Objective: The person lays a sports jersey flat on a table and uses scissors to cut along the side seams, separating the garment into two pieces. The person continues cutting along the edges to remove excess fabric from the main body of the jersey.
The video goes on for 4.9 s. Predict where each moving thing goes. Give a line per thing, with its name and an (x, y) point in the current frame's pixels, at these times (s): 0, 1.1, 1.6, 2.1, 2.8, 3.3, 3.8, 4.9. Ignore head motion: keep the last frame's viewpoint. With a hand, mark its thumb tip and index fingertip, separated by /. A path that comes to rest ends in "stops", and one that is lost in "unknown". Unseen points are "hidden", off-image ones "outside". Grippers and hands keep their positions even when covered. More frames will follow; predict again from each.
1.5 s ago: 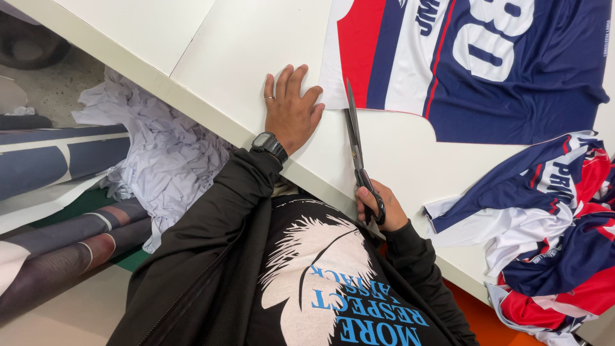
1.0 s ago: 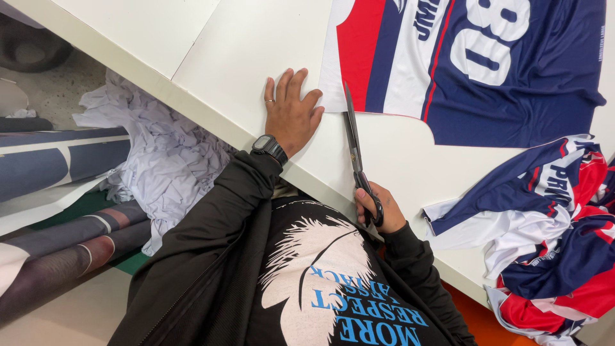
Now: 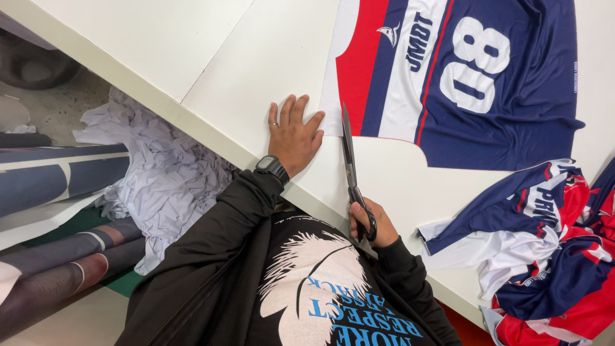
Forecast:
black-handled scissors: (351, 181) (350, 164) (349, 159) (348, 152) (344, 147) (344, 140) (346, 138) (443, 115)
navy, red and white JMDT 08 jersey panel: (448, 63) hidden (447, 57) (447, 56) (444, 53) (446, 51) (448, 56) (445, 69)
right hand: (355, 201)/(352, 216) (352, 183)/(351, 199) (347, 177)/(348, 194) (349, 168)/(348, 187) (342, 165)/(344, 182) (342, 157)/(344, 175) (344, 154)/(346, 173) (405, 148)/(434, 151)

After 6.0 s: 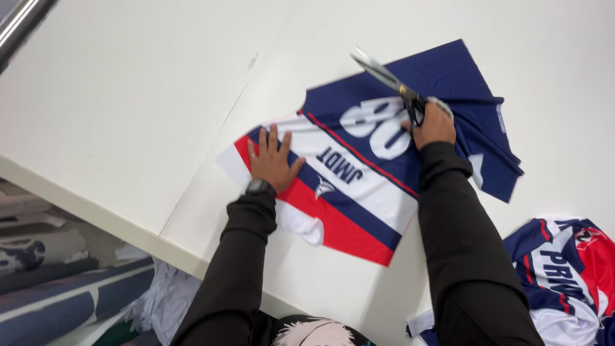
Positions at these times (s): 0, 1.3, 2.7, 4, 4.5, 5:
black-handled scissors: (406, 92) (347, 318) (334, 304) (343, 301) (358, 292) (364, 287)
navy, red and white JMDT 08 jersey panel: (363, 146) (352, 162) (345, 157) (351, 157) (359, 156) (367, 158)
left hand: (302, 158)/(287, 132) (316, 248)/(316, 237) (313, 242)/(313, 238) (315, 249)/(315, 234) (322, 254)/(320, 236) (326, 252)/(325, 234)
right hand: (402, 122)/(426, 104) outside (327, 332)/(330, 340) (344, 328)/(348, 340) (361, 320)/(370, 330) (367, 317)/(374, 323)

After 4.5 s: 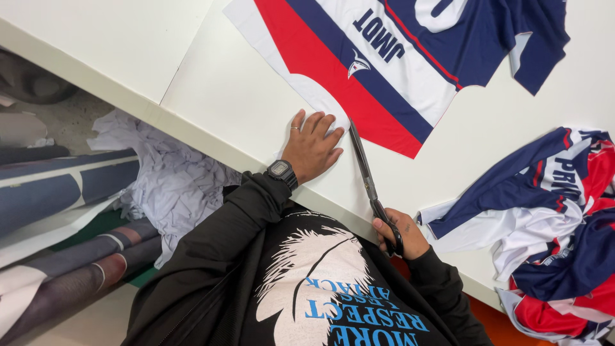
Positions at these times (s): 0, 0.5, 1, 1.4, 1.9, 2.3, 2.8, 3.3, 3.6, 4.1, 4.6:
black-handled scissors: (372, 193) (378, 190) (385, 186) (389, 175) (392, 170) (392, 167) (396, 163) (397, 155) (399, 154) (402, 150) (400, 143)
navy, red and white JMDT 08 jersey panel: (404, 29) (413, 32) (417, 31) (415, 23) (418, 23) (420, 19) (419, 16) (421, 18) (421, 19) (427, 14) (428, 12)
left hand: (338, 151)/(340, 129) (343, 150)/(345, 129) (347, 148)/(348, 128) (347, 145)/(349, 126) (349, 146)/(350, 126) (350, 144)/(350, 125) (350, 144)/(351, 124) (352, 145)/(353, 126) (354, 145)/(354, 125) (356, 143)/(357, 124) (359, 144)/(358, 126)
right hand: (373, 219)/(378, 230) (378, 217)/(383, 225) (386, 215)/(394, 223) (397, 203)/(402, 211) (398, 197)/(406, 204) (401, 194)/(407, 202) (406, 189)/(411, 196) (407, 182)/(416, 188) (409, 182)/(419, 186) (415, 176)/(423, 182) (413, 169)/(420, 173)

